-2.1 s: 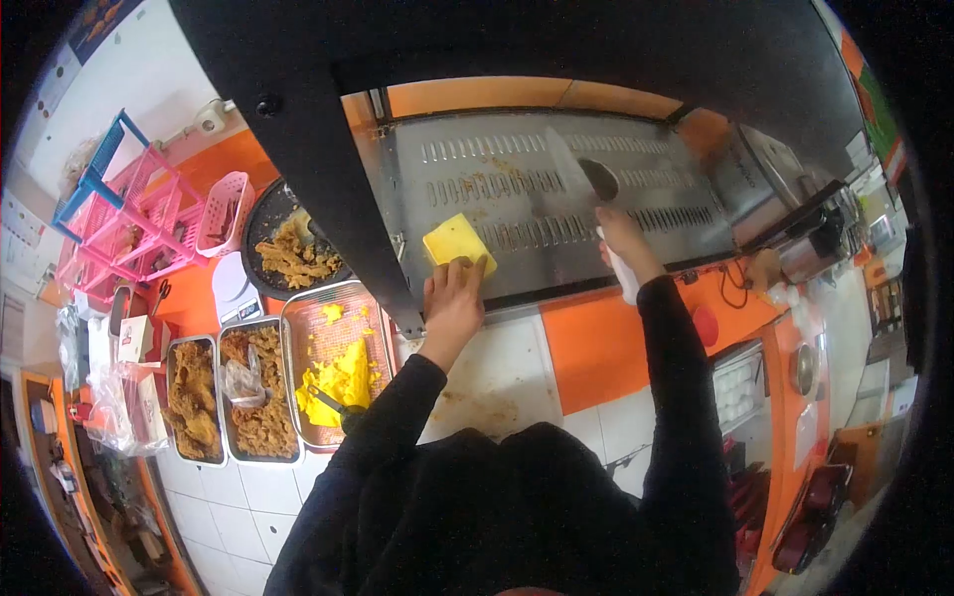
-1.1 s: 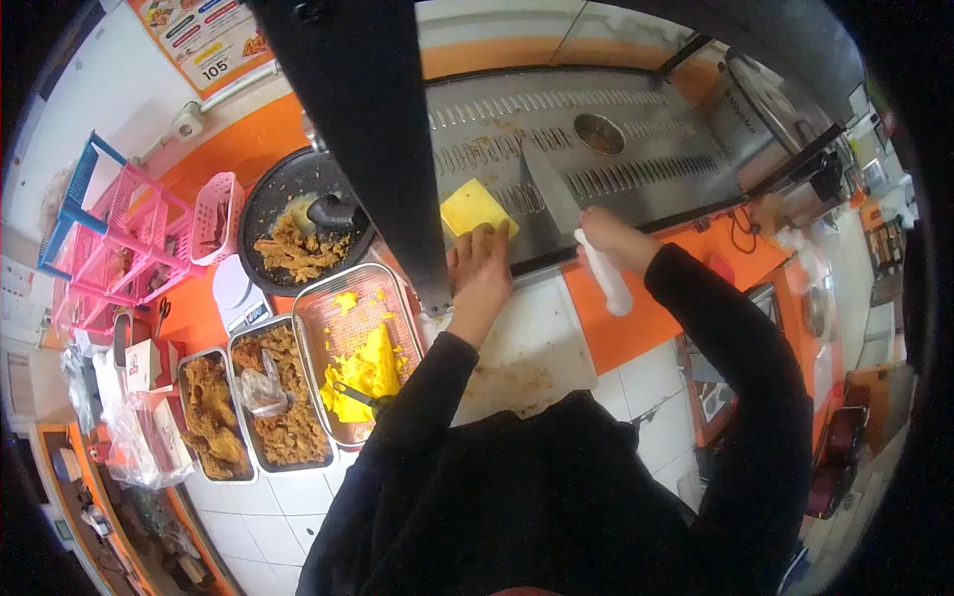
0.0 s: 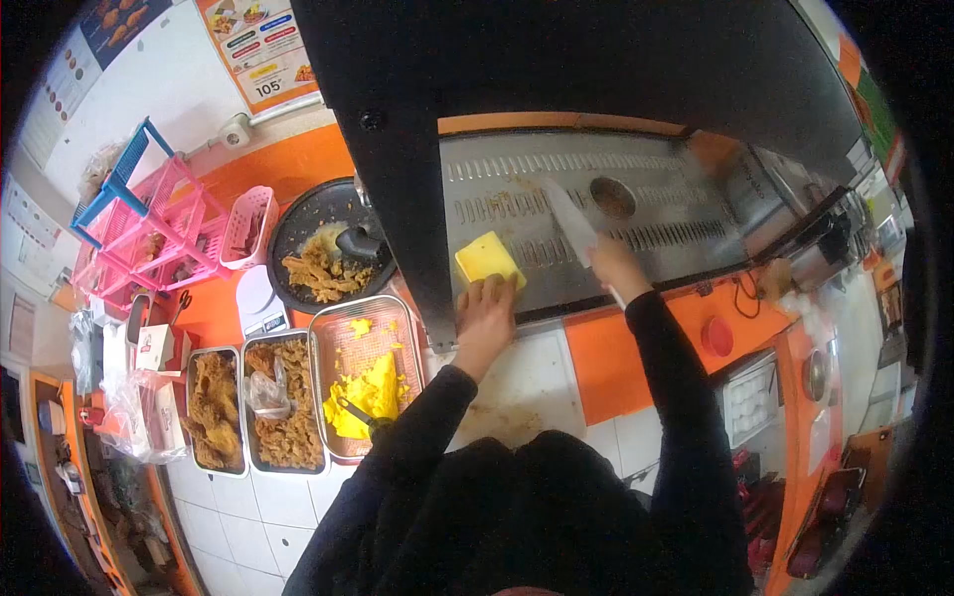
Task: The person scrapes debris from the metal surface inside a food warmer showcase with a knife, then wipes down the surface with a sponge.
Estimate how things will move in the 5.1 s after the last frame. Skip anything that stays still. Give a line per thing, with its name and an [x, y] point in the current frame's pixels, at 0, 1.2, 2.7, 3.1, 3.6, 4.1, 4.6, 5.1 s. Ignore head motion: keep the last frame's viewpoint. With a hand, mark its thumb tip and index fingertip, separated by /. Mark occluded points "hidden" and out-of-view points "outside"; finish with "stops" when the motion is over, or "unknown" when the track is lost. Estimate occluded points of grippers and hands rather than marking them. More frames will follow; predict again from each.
large knife with white handle: [583, 240] [563, 235] [559, 271] [552, 285] [528, 301] [566, 288] [532, 296] [582, 288]
left hand: [507, 308]/[512, 276] [506, 311]/[514, 276] [507, 309]/[510, 270] [505, 311]/[510, 272] [495, 328]/[483, 301] [502, 314]/[483, 275] [497, 312]/[464, 273] [505, 312]/[465, 268]
right hand: [584, 253]/[591, 246] [566, 241]/[575, 243] [565, 278]/[578, 285] [548, 285]/[563, 297] [523, 275]/[520, 293] [572, 284]/[577, 291] [535, 287]/[533, 295] [590, 283]/[596, 287]

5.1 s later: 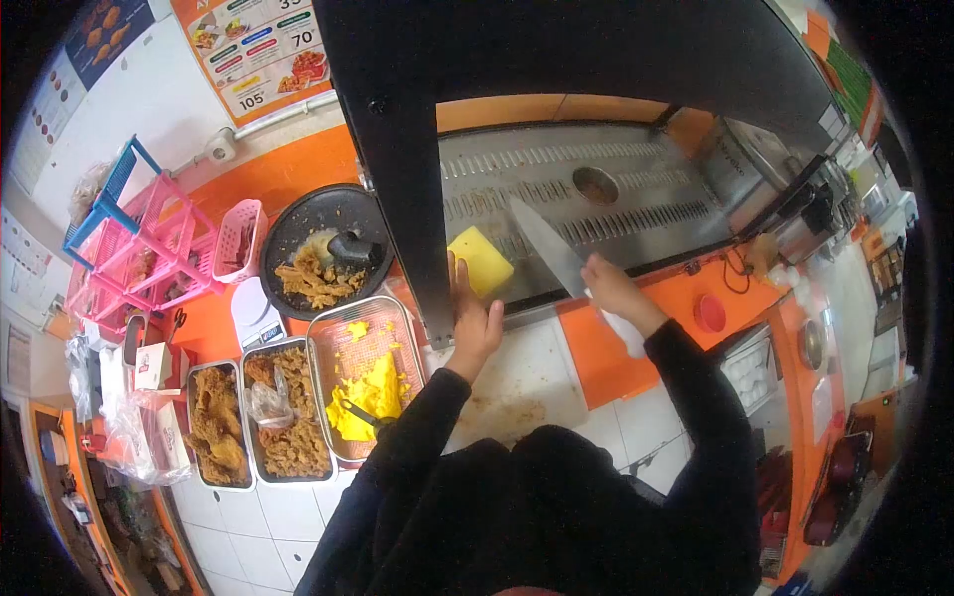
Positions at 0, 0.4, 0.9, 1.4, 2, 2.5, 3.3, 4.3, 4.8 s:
large knife with white handle: [572, 273] [573, 269] [566, 236] [546, 203] [531, 240] [713, 246] [720, 217] [724, 212] [720, 197]
left hand: [499, 300]/[458, 260] [506, 288]/[472, 248] [510, 284]/[475, 246] [519, 285]/[491, 242] [521, 289]/[495, 244] [498, 280]/[466, 245] [493, 259]/[459, 242] stops
right hand: [579, 267]/[586, 271] [583, 272]/[583, 271] [578, 238]/[577, 242] [554, 210]/[554, 215] [544, 243]/[548, 229] [720, 258]/[725, 257] [724, 216]/[731, 231] [729, 213]/[735, 225] [726, 200]/[728, 209]

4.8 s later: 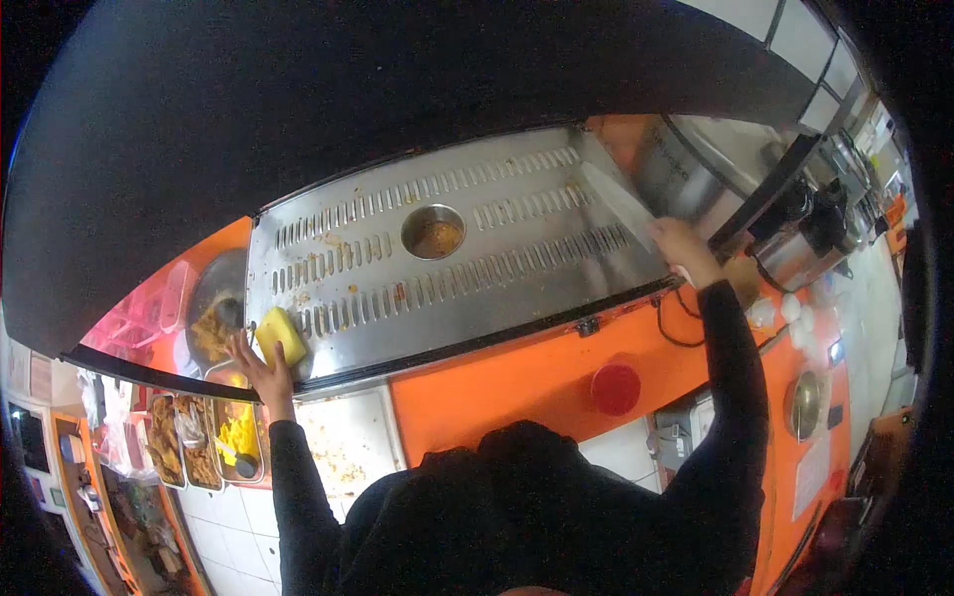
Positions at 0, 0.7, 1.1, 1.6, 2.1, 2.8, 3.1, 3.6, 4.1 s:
large knife with white handle: [638, 221] [643, 249] [633, 227] [634, 228] [629, 222] [604, 196] [605, 193] [575, 200] [585, 188]
right hand: [645, 226]/[656, 237] [655, 253]/[662, 258] [637, 229]/[648, 237] [639, 235]/[648, 237] [631, 226]/[646, 235] [610, 198]/[623, 214] [614, 200]/[627, 211] [584, 202]/[603, 213] [589, 186]/[606, 191]

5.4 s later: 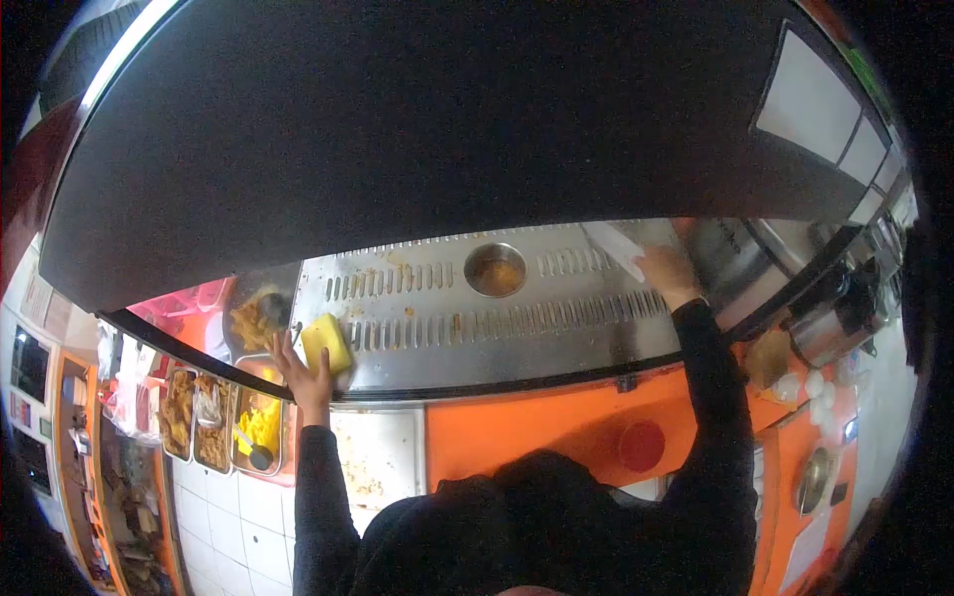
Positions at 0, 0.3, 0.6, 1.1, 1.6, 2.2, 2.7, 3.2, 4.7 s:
large knife with white handle: [629, 256] [631, 254] [634, 254] [599, 268] [483, 260] [492, 255] [474, 274] [465, 289] [432, 387]
yellow sponge: [325, 344] [325, 344] [326, 345] [321, 347] [318, 347] [315, 349] [314, 349] [313, 349] [301, 353]
right hand: [635, 260]/[647, 261] [636, 259]/[648, 258] [641, 259]/[653, 260] [619, 283]/[632, 284] [491, 264]/[507, 260] [505, 258]/[518, 249] [483, 277]/[503, 267] [471, 291]/[493, 282] [436, 388]/[443, 395]

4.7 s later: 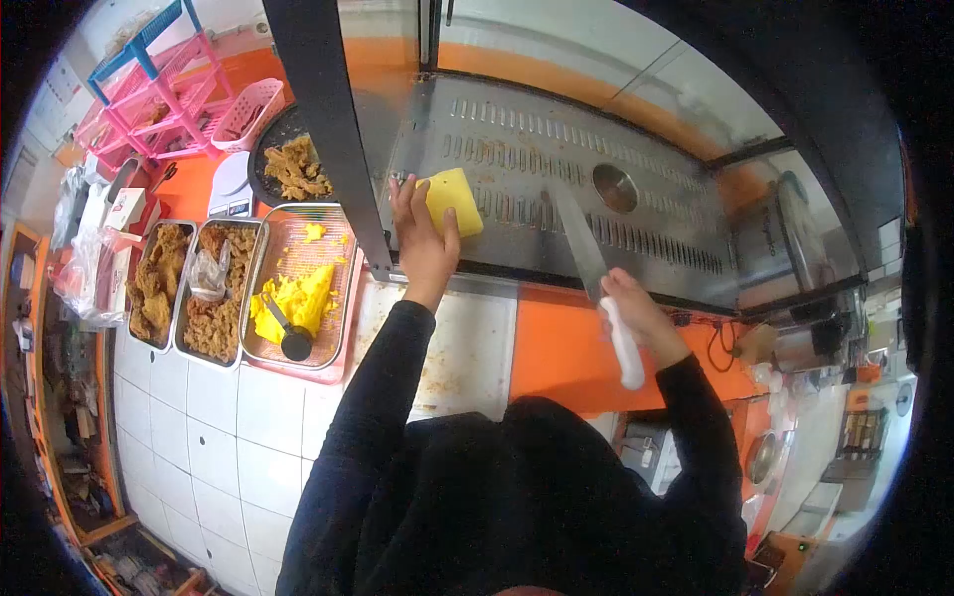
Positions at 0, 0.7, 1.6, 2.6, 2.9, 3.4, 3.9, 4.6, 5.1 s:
large knife with white handle: [593, 276] [600, 243] [594, 252] [596, 260] [589, 251] [565, 267] [560, 268] [555, 247] [566, 201]
yellow sponge: [450, 204] [453, 204] hidden hidden [449, 205] [438, 200] [426, 197] stops
right hand: [601, 277]/[601, 286] [609, 240]/[608, 248] [600, 246]/[602, 254] [599, 257]/[600, 264] [595, 248]/[596, 258] [571, 267]/[577, 270] [569, 268]/[576, 277] [559, 243]/[560, 254] [568, 192]/[568, 199]

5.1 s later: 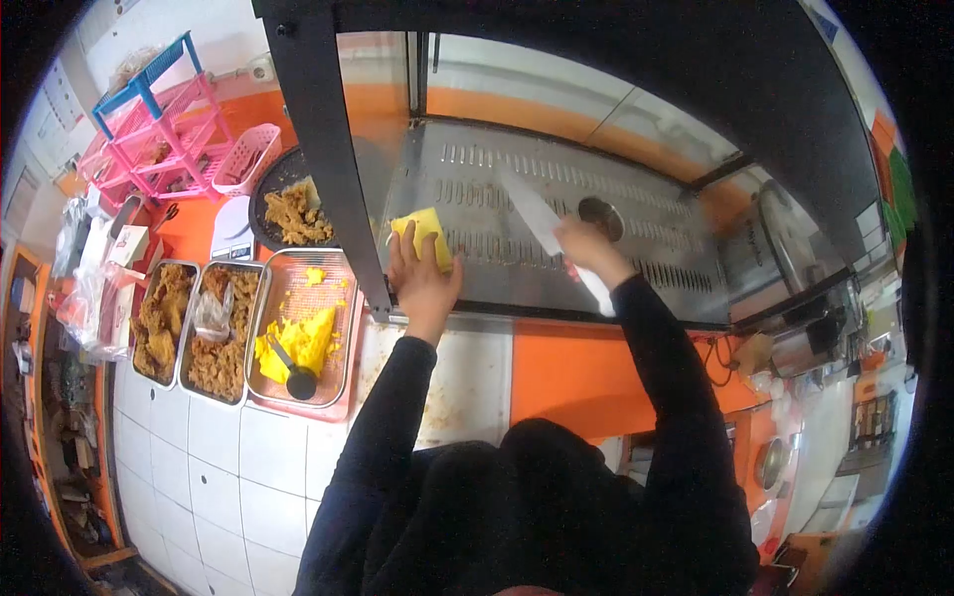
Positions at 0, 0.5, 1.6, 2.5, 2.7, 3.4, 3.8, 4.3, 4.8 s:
large knife with white handle: [553, 237] [564, 265] [723, 362] [731, 345] [714, 350] [706, 353] [698, 354] [700, 356] [689, 357]
yellow sponge: [420, 240] [433, 238] [445, 245] [444, 242] [443, 243] [444, 241] [446, 240] [445, 240] hidden
right hand: [554, 228]/[555, 235] [572, 279]/[575, 274] [728, 378]/[726, 381] [737, 358]/[735, 359] [725, 368]/[724, 368] [717, 367]/[717, 367] [707, 370]/[709, 374] [707, 371]/[707, 375] [701, 372]/[701, 373]

